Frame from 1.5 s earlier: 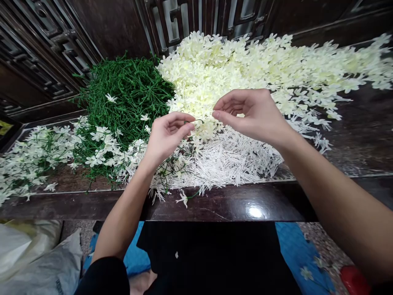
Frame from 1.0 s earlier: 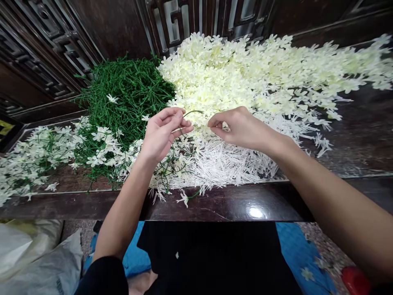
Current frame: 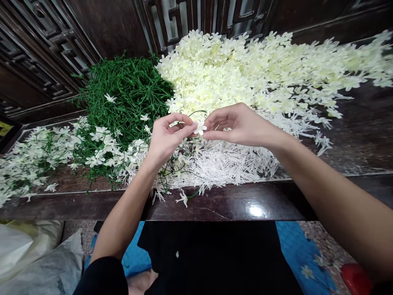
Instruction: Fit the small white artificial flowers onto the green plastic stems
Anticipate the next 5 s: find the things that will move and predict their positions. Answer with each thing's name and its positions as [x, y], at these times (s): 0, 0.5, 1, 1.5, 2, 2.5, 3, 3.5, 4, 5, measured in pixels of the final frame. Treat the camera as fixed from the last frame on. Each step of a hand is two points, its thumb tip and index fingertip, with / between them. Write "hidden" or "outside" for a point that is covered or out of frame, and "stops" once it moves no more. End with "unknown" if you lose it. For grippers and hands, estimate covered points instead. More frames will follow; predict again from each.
green plastic stem: [192, 115] [200, 120] [200, 122] [195, 119] [197, 118] [199, 123] [192, 117] [188, 114] [189, 116] [189, 120]
small white artificial flower: [200, 129] [201, 128] [203, 128] [200, 128] [205, 126] [206, 133] [203, 130] [200, 133] hidden hidden
left hand: [200, 128]/[193, 126] [202, 132]/[204, 134] [208, 133]/[206, 136] [199, 127]/[197, 126] [199, 128]/[199, 126] [206, 141]/[202, 133] [197, 128]/[195, 128] [196, 119]/[194, 124] [193, 138]/[193, 140] [192, 129]/[187, 131]
right hand: [199, 141]/[203, 136] [198, 137]/[204, 136] [197, 136]/[205, 138] [215, 147]/[218, 145] [206, 133]/[213, 128] [205, 134]/[211, 129] [206, 130]/[206, 131] [206, 140]/[207, 136] [211, 138]/[207, 139] [201, 137]/[207, 131]

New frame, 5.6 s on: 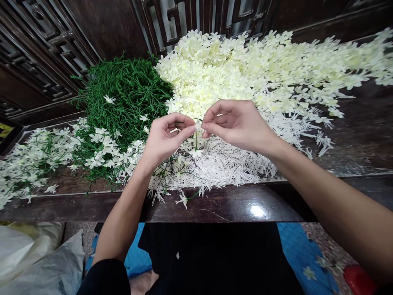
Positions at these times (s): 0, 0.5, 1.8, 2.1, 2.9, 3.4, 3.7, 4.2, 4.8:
green plastic stem: [196, 138] [192, 139] [194, 116] [197, 115] [195, 132] [198, 118] [199, 119] [197, 133] [194, 124]
small white artificial flower: [196, 153] [192, 155] [197, 143] [198, 142] [198, 141] [199, 142] [199, 142] [198, 143] [197, 145]
left hand: [198, 130]/[194, 127] [196, 126]/[195, 126] [197, 126]/[194, 124] [199, 127]/[197, 122] [198, 128]/[197, 123] [201, 130]/[199, 125] [203, 130]/[202, 127] [200, 131]/[200, 125] [203, 131]/[195, 124]
right hand: [198, 131]/[203, 126] [192, 137]/[202, 111] [197, 130]/[198, 132] [197, 130]/[200, 130] [201, 131]/[202, 134] [203, 132]/[203, 135] [203, 132]/[203, 137] [201, 132]/[199, 137] [193, 136]/[195, 134]

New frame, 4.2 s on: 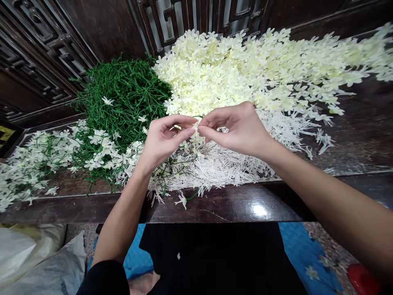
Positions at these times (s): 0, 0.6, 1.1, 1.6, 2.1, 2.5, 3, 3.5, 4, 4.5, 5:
green plastic stem: [195, 134] [192, 124] [192, 127] [190, 126] [192, 123] [194, 126] [196, 127] [195, 128] [196, 129] [196, 132] [196, 135]
small white artificial flower: [196, 127] [197, 126] [198, 125] [197, 125] [203, 120] [203, 119] [202, 121] [200, 127] [200, 126] [200, 129] [199, 130]
left hand: [198, 131]/[198, 125] [201, 131]/[193, 124] [195, 131]/[192, 125] [194, 131]/[191, 123] [191, 120]/[191, 124] [194, 126]/[195, 126] [196, 128]/[197, 133] [195, 129]/[199, 136] [192, 130]/[199, 136] stops
right hand: [199, 132]/[197, 137] [191, 137]/[193, 134] [193, 134]/[198, 137] [191, 138]/[196, 138] [193, 130]/[202, 128] [193, 130]/[202, 130] [194, 131]/[199, 136] [200, 134]/[197, 140] [202, 132]/[197, 140] [203, 133]/[197, 143] [203, 134]/[198, 144]

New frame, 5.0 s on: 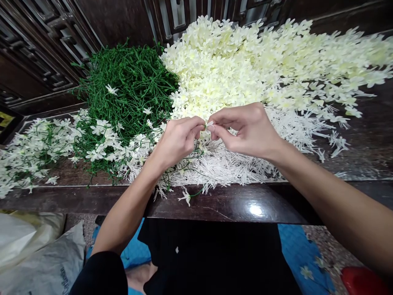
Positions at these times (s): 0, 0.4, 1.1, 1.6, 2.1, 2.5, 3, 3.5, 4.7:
green plastic stem: [204, 129] [205, 128] [191, 130] [186, 121] [192, 119] [190, 122] [194, 119] stops
small white artificial flower: [209, 125] [210, 125] hidden hidden hidden hidden hidden hidden [200, 94]
left hand: [200, 127]/[205, 134] [200, 126]/[205, 132] [182, 106]/[180, 97] [193, 116]/[191, 101] [204, 125]/[200, 115] [199, 121]/[196, 116] [205, 125]/[201, 119] [211, 130]/[203, 120] [207, 127]/[201, 121]
right hand: [212, 129]/[206, 139] [210, 131]/[206, 139] [209, 138]/[205, 135] [209, 126]/[207, 122] [211, 123]/[210, 122] [219, 135]/[218, 134] [212, 129]/[215, 128] [209, 132]/[215, 129] [203, 134]/[203, 125]

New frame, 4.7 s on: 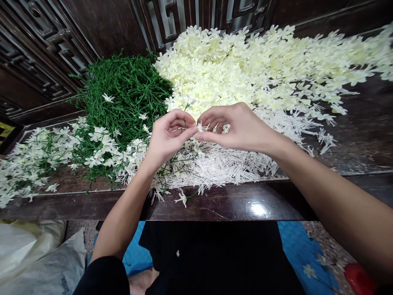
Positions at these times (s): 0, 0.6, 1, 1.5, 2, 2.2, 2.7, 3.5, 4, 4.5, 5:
green plastic stem: [187, 121] [186, 121] [188, 121] [184, 120] [185, 121] [187, 124] [196, 126] [196, 127] [197, 128] [198, 127] [197, 121]
small white artificial flower: [190, 100] [191, 99] [186, 97] [188, 99] [189, 100] [184, 100] hidden hidden hidden hidden [202, 107]
small white artificial flower: [201, 128] [200, 128] [202, 125] [204, 124] [202, 128] [203, 127] [203, 131] [201, 131] [201, 132] [202, 131] [206, 121]
left hand: [199, 130]/[193, 125] [197, 129]/[193, 127] [199, 129]/[192, 123] [201, 133]/[193, 123] [199, 130]/[195, 128] [194, 129]/[194, 127] [194, 127]/[198, 129] [195, 127]/[198, 131] [193, 129]/[199, 133] [195, 129]/[199, 132] [195, 126]/[199, 127]
right hand: [196, 137]/[196, 128] [195, 136]/[193, 129] [199, 128]/[201, 131] [200, 128]/[204, 131] [202, 129]/[202, 133] [204, 129]/[206, 132] [207, 131]/[208, 137] [206, 131]/[204, 137] [205, 132]/[201, 138] [205, 131]/[200, 137] [196, 131]/[198, 125]

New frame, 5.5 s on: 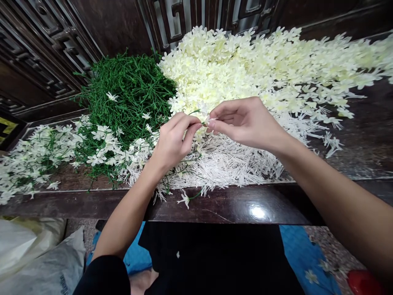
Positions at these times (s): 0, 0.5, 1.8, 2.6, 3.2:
green plastic stem: [200, 122] [201, 124] [199, 120] [197, 123] [173, 121]
small white artificial flower: [204, 107] [203, 107] [203, 103] [203, 115] [169, 102]
left hand: [198, 125]/[201, 128] [197, 126]/[202, 132] [199, 123]/[203, 125] [197, 124]/[198, 125] [175, 122]/[176, 132]
right hand: [202, 130]/[208, 130] [204, 131]/[207, 133] [208, 133]/[203, 124] [201, 138]/[199, 119] [232, 82]/[234, 89]

